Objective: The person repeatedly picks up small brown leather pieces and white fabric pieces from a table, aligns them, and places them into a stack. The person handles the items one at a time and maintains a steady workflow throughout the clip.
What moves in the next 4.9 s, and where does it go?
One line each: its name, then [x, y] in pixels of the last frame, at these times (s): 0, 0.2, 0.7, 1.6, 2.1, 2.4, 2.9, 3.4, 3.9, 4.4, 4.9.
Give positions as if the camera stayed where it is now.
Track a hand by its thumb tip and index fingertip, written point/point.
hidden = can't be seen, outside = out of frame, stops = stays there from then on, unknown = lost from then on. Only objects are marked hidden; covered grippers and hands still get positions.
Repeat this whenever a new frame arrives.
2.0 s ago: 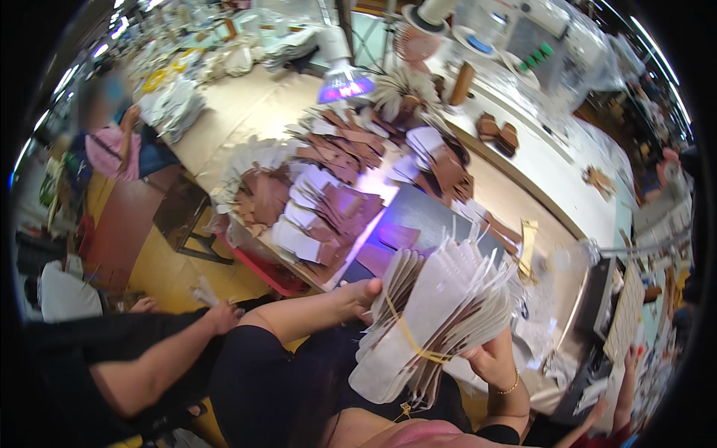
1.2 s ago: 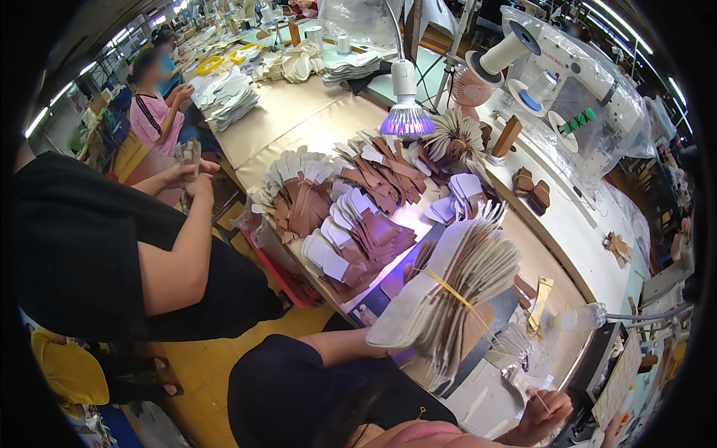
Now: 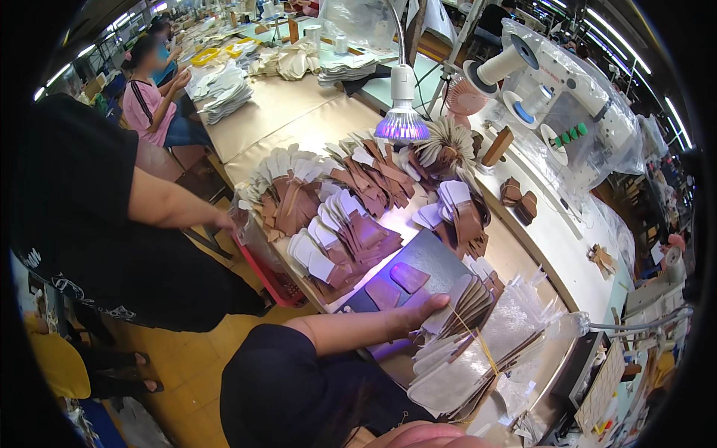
rubber-banded bundle of white and brown pieces: [479, 342] [480, 343] [461, 356] [475, 288] [531, 282] [611, 279] [594, 274] stops
left hand: [453, 295]/[479, 315] [466, 295]/[480, 318] [473, 345]/[492, 315] [483, 264]/[491, 271] [520, 289]/[529, 261] [504, 346]/[528, 307] [488, 351]/[508, 329] [484, 350]/[503, 332] [485, 351]/[502, 333] [479, 364]/[494, 348] [497, 360]/[507, 352]
right hand: [492, 379]/[485, 349] [511, 383]/[526, 338] [483, 399]/[557, 318] [527, 346]/[577, 320] [555, 334]/[556, 306] [623, 329]/[624, 304] [615, 315]/[612, 310] unknown

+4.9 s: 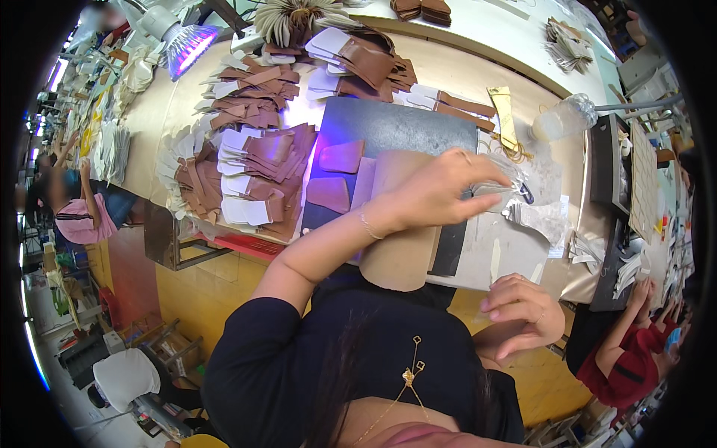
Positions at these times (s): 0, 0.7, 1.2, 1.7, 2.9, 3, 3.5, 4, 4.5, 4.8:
small brown leather piece: [341, 157] [341, 157] [341, 157] [344, 152] [407, 219] [407, 219] [395, 219] [404, 223] stops
white fabric piece: hidden hidden [490, 202] [500, 208] [485, 218] [455, 232] [413, 225] [412, 223] [428, 213] [405, 220]
left hand: [494, 204]/[502, 186] [331, 161]/[324, 145] [336, 159]/[329, 149] [328, 166]/[322, 162] [399, 200]/[388, 215] [394, 187]/[384, 213] [392, 182]/[387, 216] [395, 212]/[385, 220] [392, 207]/[377, 211] [384, 214]/[370, 217]
right hand: [495, 365]/[493, 316] [497, 212]/[498, 198] [497, 209]/[498, 192] [503, 216]/[508, 207] [496, 223]/[494, 212] [469, 230]/[470, 217] [422, 209]/[424, 207] [421, 211]/[441, 200] [370, 291]/[358, 226] [425, 260]/[434, 194]

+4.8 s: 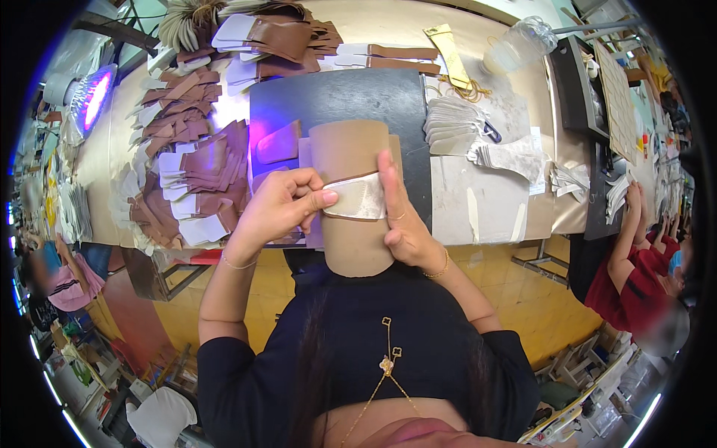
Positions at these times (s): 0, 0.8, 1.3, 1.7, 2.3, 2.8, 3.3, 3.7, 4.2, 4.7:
white fabric piece: [356, 198] [328, 97] stops
small brown leather piece: [279, 143] [279, 143] [279, 143] [279, 143] [279, 143] [279, 143] [279, 143] [281, 143] [267, 167] [349, 209]
white fabric piece: hidden [449, 142] [455, 138] [467, 139] [466, 145] [464, 149] [462, 152] [462, 152] [454, 161] [387, 215]
left hand: [333, 197]/[320, 202] [281, 121]/[271, 116] [274, 147]/[267, 136] [275, 148]/[274, 130] [276, 148]/[273, 135] [276, 146]/[264, 137] [276, 146]/[262, 138] [278, 148]/[268, 146] [273, 181]/[260, 177] [335, 180]/[336, 211]
right hand: [387, 239]/[381, 162] [459, 151]/[462, 139] [468, 143]/[473, 137] [470, 136]/[477, 133] [469, 146]/[476, 143] [466, 151]/[473, 147] [464, 154]/[471, 150] [462, 157]/[469, 151] [465, 168]/[466, 155] [401, 199]/[408, 193]

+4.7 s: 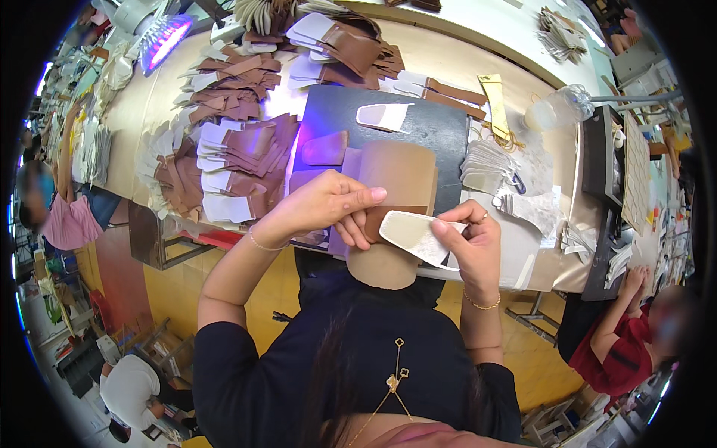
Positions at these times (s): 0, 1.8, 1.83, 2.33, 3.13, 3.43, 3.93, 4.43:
white fabric piece: [417, 236] [383, 228] [383, 229] [387, 166] [384, 118] stops
left hand: [381, 193]/[371, 222] [370, 221]/[360, 226] [370, 222]/[360, 227] [354, 158]/[351, 168] [306, 185]/[299, 169] [307, 186]/[299, 173] [306, 184]/[297, 179] [302, 199]/[291, 197]
right hand: [435, 224]/[441, 221] [367, 295]/[363, 222] [376, 293]/[378, 217] [478, 210]/[483, 187] [486, 188]/[488, 175] [485, 188]/[489, 174] [487, 189]/[490, 180] [489, 192]/[493, 187]

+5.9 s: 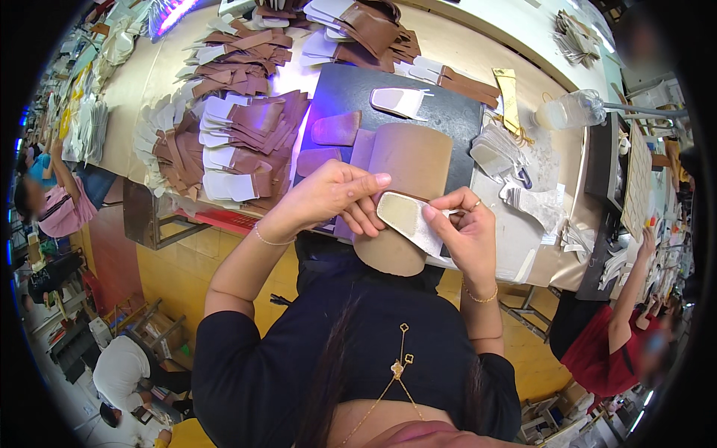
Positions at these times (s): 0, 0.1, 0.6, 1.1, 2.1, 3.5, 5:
white fabric piece: [410, 221] [410, 220] [409, 217] [431, 208] [398, 97] stops
small brown leather piece: [336, 128] [336, 128] [336, 128] [336, 128] [336, 128] [332, 133] [407, 212]
white fabric piece: hidden hidden hidden hidden [486, 153] [493, 167] [418, 215]
left hand: [388, 176]/[381, 208] [388, 180]/[380, 208] [386, 201]/[375, 210] [377, 203]/[370, 201] [342, 109]/[331, 102] [307, 150]/[301, 145] [401, 183]/[386, 206]
right hand: [426, 210]/[431, 208] [426, 210]/[432, 209] [422, 210]/[436, 191] [357, 275]/[341, 209] [485, 166]/[494, 150] [495, 178]/[502, 176] [440, 203]/[444, 204]

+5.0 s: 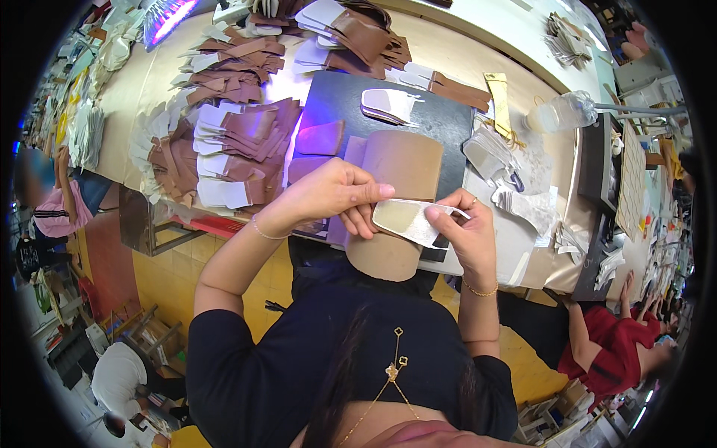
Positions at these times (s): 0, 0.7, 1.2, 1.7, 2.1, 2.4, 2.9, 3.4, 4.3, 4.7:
white fabric piece: [409, 221] [389, 213] [400, 216] [390, 97] stops
small brown leather piece: [307, 169] [307, 169] [307, 169] [307, 169] [307, 169] [307, 169] [316, 174] [318, 174] [400, 228] [398, 226]
white fabric piece: hidden [480, 157] [480, 157] [480, 157] [480, 157] [477, 169] [480, 178] [474, 184] [449, 225] [406, 231]
left hand: [391, 189]/[377, 212] [375, 207]/[365, 208] [377, 207]/[364, 213] [377, 88]/[361, 96] [308, 162]/[301, 148] [307, 175]/[301, 160] [303, 174]/[289, 160] [305, 172]/[297, 167] [394, 200]/[382, 205] [378, 186]/[369, 220]
right hand: [430, 209]/[434, 210] [382, 277]/[390, 204] [425, 268]/[443, 189] [486, 170]/[500, 151] [485, 171]/[493, 161] [485, 177]/[488, 172] [483, 180]/[488, 176] [475, 187]/[479, 181] [470, 220]/[477, 206] [429, 223]/[435, 215]

